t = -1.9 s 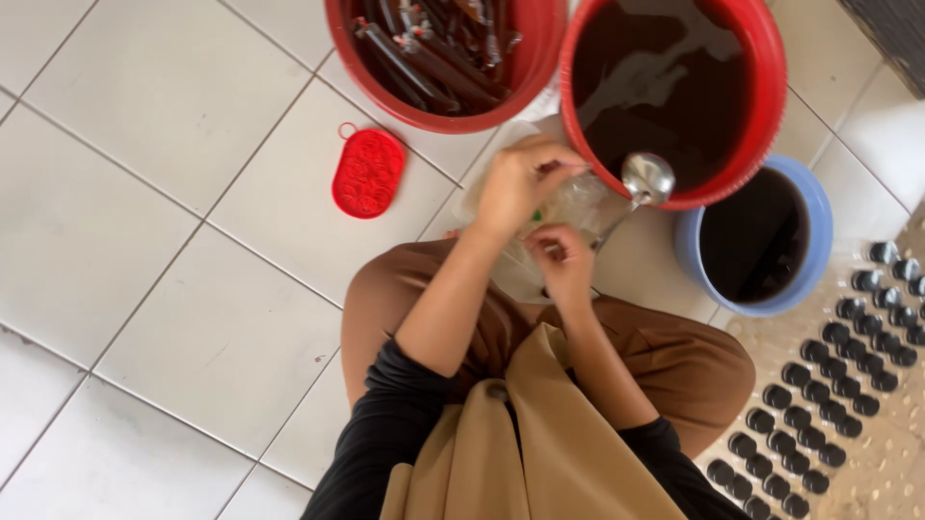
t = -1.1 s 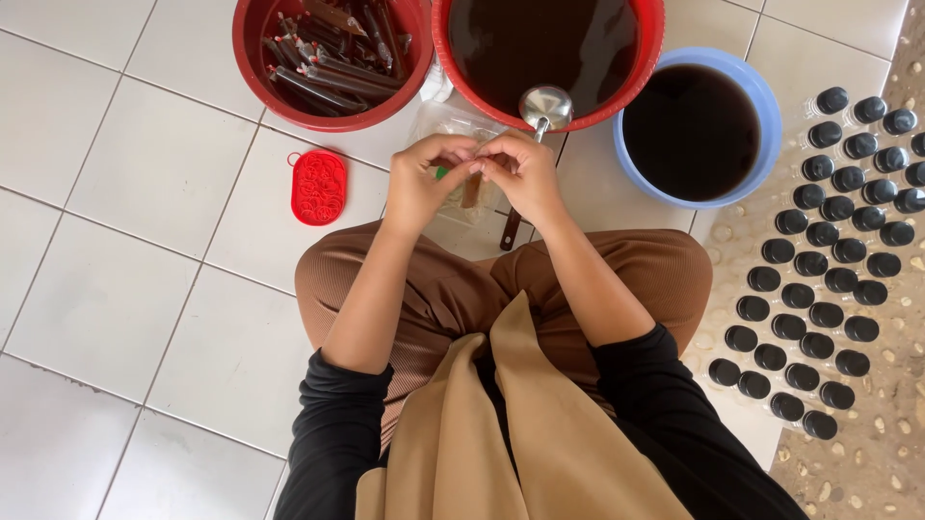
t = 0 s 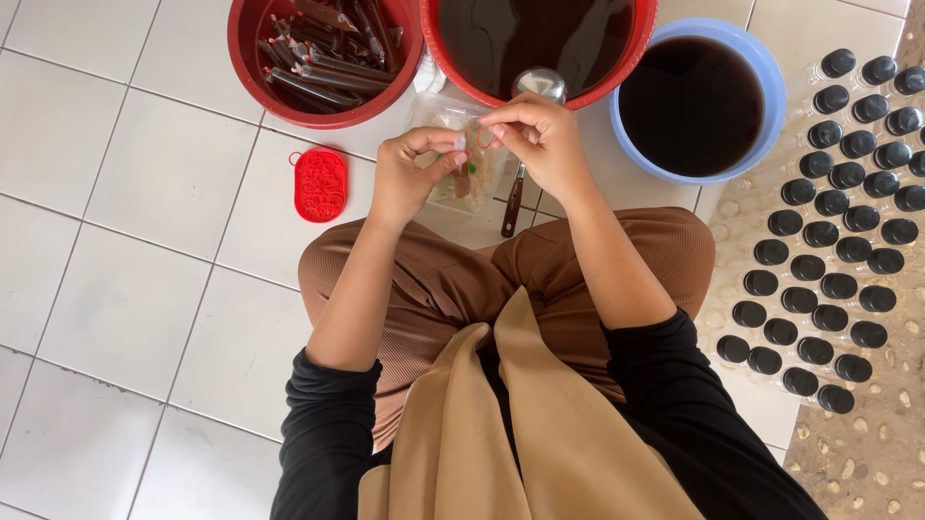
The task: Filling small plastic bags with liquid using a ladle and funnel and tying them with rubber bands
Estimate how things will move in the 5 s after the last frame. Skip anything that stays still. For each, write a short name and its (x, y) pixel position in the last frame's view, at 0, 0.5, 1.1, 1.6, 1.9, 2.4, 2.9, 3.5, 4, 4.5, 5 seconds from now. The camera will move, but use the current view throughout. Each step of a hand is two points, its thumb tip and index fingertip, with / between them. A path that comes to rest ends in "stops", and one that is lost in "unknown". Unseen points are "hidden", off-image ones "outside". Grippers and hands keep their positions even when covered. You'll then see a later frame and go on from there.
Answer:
plastic tube bag of brown liquid: (462, 176) (468, 178) (447, 182) (520, 194) (581, 204) (622, 152) (631, 139) (568, 183) (526, 142) (522, 162) (479, 193)
red rubber band: (478, 130) (468, 141) (488, 136) (551, 154) hidden hidden hidden hidden (545, 99) (530, 111) (517, 116)
left hand: (466, 155)/(461, 138) (473, 159)/(466, 153) (451, 148)/(444, 145) (516, 109)/(527, 112) (546, 116)/(532, 122) (578, 119)/(565, 125) (556, 122)/(542, 130) (510, 111)/(501, 120) (511, 142)/(499, 149) (512, 166)/(498, 171) (498, 128)/(480, 137)
right hand: (493, 124)/(482, 121) (464, 134)/(469, 121) (548, 104)/(540, 110) (592, 205)/(578, 210) (477, 181)/(473, 181) (507, 205)/(505, 214) (509, 229)/(504, 240) (524, 157)/(514, 151) (545, 104)/(548, 69) (521, 116)/(537, 74) (481, 156)/(506, 84)

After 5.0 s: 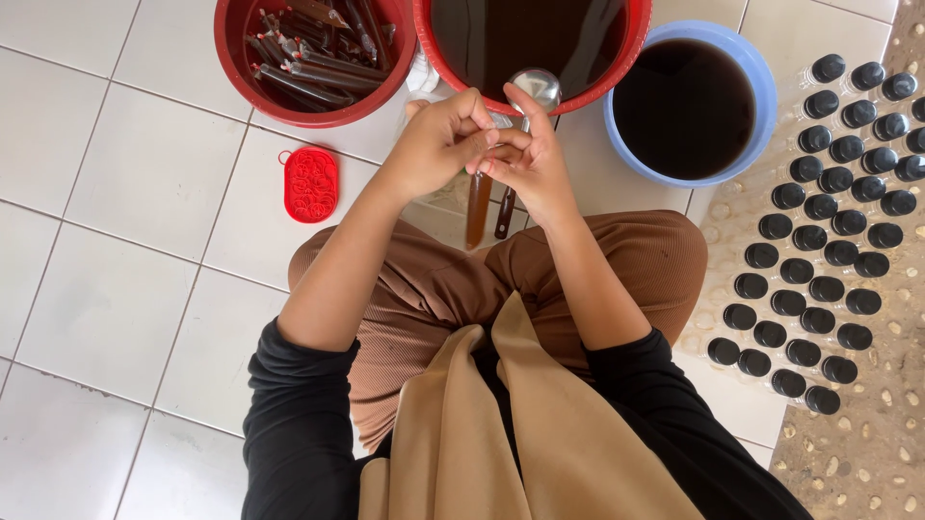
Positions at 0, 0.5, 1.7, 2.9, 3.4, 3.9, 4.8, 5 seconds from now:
plastic tube bag of brown liquid: (478, 199) (472, 175) (478, 140) (475, 163) (458, 157) (444, 158) (463, 173) (462, 172)
red rubber band: (517, 121) (482, 112) (474, 89) hidden hidden (422, 108) (464, 147) (459, 160)
left hand: (498, 134)/(480, 143) (493, 82)/(482, 86) (488, 47)/(486, 71) (451, 152)/(445, 151) (424, 148)/(410, 166) (423, 131)/(433, 96) (479, 151)/(476, 143) (474, 167)/(464, 160)
right hand: (480, 161)/(506, 89) (482, 106)/(510, 60) (472, 98)/(494, 60) (461, 152)/(456, 143) (458, 143)/(451, 149) (464, 145)/(460, 151) (461, 144)/(481, 133) (459, 157)/(465, 147)

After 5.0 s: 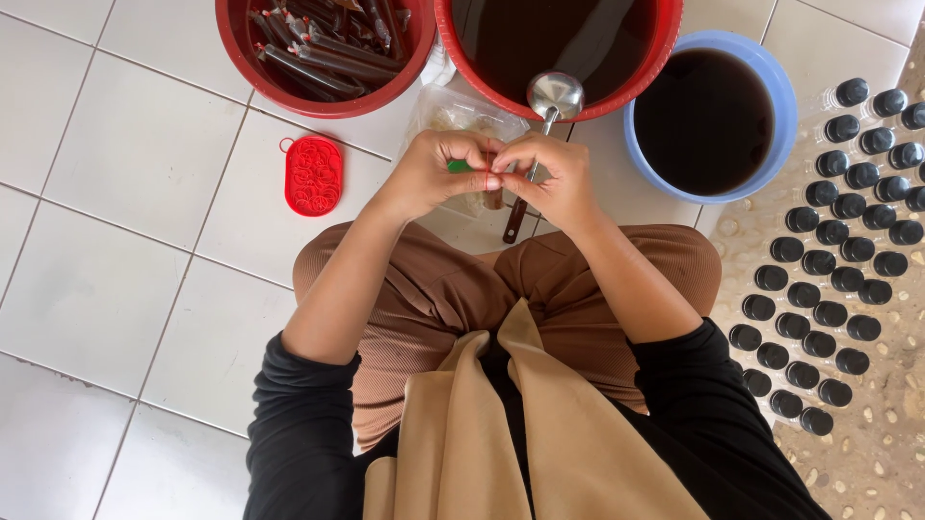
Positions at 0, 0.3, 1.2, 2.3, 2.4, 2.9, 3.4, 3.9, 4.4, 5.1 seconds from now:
plastic tube bag of brown liquid: (493, 192) (470, 208) (485, 148) (494, 208) (503, 196) (495, 209) (491, 194) (497, 210) (501, 190) (515, 197)
red rubber band: (490, 179) (483, 179) (490, 142) (507, 160) (506, 159) (487, 172) (474, 150) (482, 159) (490, 179) (496, 201)
left hand: (505, 188)/(494, 179) (503, 189)/(487, 180) (490, 120)/(476, 134) (517, 170)/(488, 140) (500, 174)/(520, 141) (455, 180)/(450, 190) (476, 161)/(484, 131) (494, 157)/(492, 138) (500, 180)/(502, 167) (509, 196)/(495, 200)
right hand: (492, 178)/(498, 167) (496, 177)/(476, 158) (527, 184)/(501, 178) (498, 142)/(567, 52) (496, 153)/(558, 58) (491, 169)/(518, 99) (502, 172)/(528, 171) (504, 178)/(521, 154) (495, 190)/(516, 175) (495, 199)/(516, 187)

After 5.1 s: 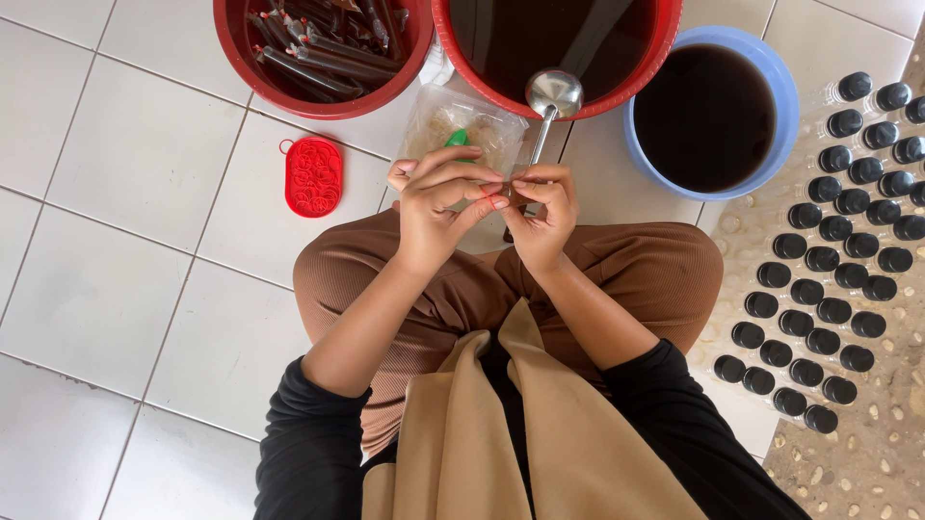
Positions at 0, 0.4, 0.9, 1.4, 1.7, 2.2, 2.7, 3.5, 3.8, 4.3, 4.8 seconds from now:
plastic tube bag of brown liquid: (513, 195) (462, 226) (476, 238) (484, 216) (485, 212) (500, 227) (469, 234) (387, 135) (341, 50) (278, 5) hidden
red rubber band: (494, 199) (479, 202) (479, 217) (492, 201) (505, 170) (502, 179) (503, 179) (362, 90) (331, 24) hidden hidden
green funnel: (458, 140) (458, 140) (458, 140) (458, 140) (458, 140) (458, 140) (458, 140) (458, 140) (458, 140) (458, 140) (492, 155)
left hand: (506, 194)/(492, 198) (484, 201)/(470, 206) (488, 218)/(476, 214) (488, 184)/(480, 193) (491, 178)/(490, 183) (496, 195)/(488, 180) (494, 190)/(470, 173) (345, 104)/(356, 97) (321, 112)/(298, 99) (354, 99)/(343, 86) (440, 144)/(432, 125)
right hand: (493, 197)/(514, 185) (508, 183)/(488, 175) (482, 204)/(479, 210) (513, 212)/(513, 204) (518, 183)/(521, 133) (507, 162)/(541, 106) (496, 177)/(510, 103) (421, 179)/(417, 167) (379, 81)/(380, 80) (417, 101)/(410, 78) (507, 177)/(504, 167)

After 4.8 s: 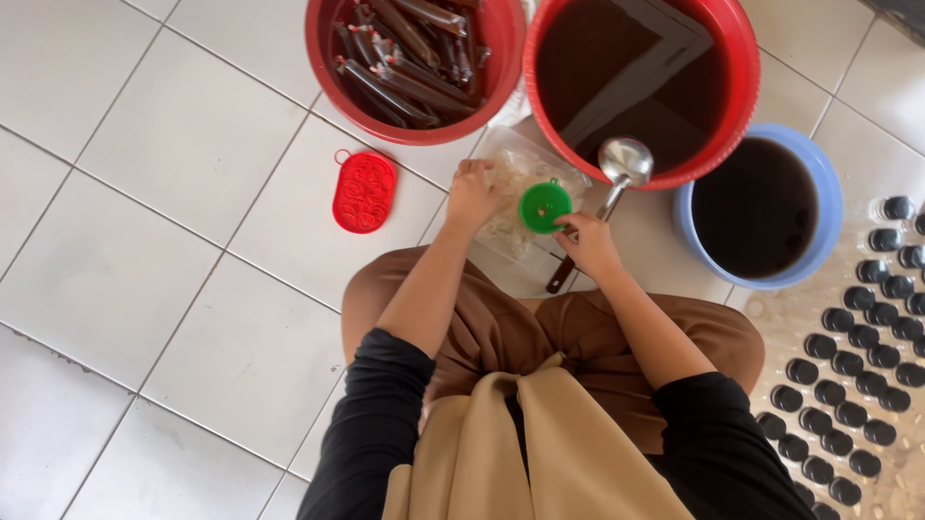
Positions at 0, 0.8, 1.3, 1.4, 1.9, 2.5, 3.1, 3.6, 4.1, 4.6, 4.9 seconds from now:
green funnel: (545, 208) (572, 184) (568, 188) (570, 186) (549, 185) (518, 215) (529, 207) (529, 208) (537, 201) (539, 203) (531, 207)
empty clear plastic bag: hidden (494, 185) (494, 182) (494, 185) (510, 192) (509, 187) (515, 190) (505, 185) (531, 221) (525, 207) (505, 186)
left hand: (496, 187)/(491, 167) (490, 200)/(489, 183) (490, 197)/(496, 170) (485, 196)/(497, 184) (512, 189)/(520, 182) (519, 190)/(512, 189) (515, 191)/(520, 190) (506, 184)/(512, 186) (534, 227)/(540, 225) (524, 200)/(527, 199) (498, 178)/(503, 179)
right hand: (556, 232)/(556, 222) (580, 223)/(580, 207) (576, 221)/(578, 209) (579, 218)/(580, 207) (562, 218)/(560, 208) (529, 237)/(525, 229) (541, 224)/(540, 219) (534, 230)/(534, 227) (542, 224)/(540, 226) (538, 227)/(539, 226) (535, 229)/(538, 227)

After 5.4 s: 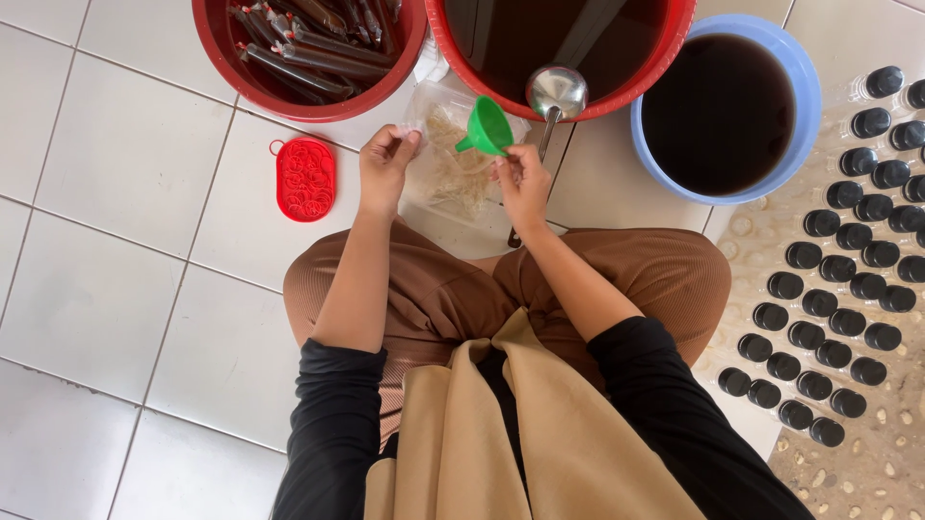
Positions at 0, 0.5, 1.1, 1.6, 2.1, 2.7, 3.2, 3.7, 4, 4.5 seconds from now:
green funnel: (487, 129) (494, 126) (493, 132) (494, 135) (493, 143) (485, 135) (475, 146) (421, 116) (403, 119) (395, 118)
empty clear plastic bag: (408, 139) (450, 157) (451, 162) (454, 167) (459, 169) (464, 170) hidden hidden hidden hidden
metal ladle with brown handle: (543, 143) (543, 143) (543, 143) (543, 143) (543, 143) (543, 143) (543, 143) (544, 150) (549, 143) (573, 91)
left hand: (416, 133)/(416, 138) (466, 166)/(455, 159) (464, 171)/(457, 162) (465, 175)/(461, 166) (471, 173)/(466, 165) (471, 174)/(465, 156) (467, 150)/(457, 152) (434, 136)/(423, 144) (421, 137)/(408, 140) (425, 130)/(402, 125)
right hand: (502, 158)/(504, 152) (518, 151)/(521, 144) (518, 148)/(520, 144) (520, 148)/(522, 146) (519, 153)/(520, 149) (496, 165)/(501, 161) (492, 181)/(489, 178) (516, 213)/(526, 213) (528, 191)/(519, 179) (586, 107)/(590, 86)

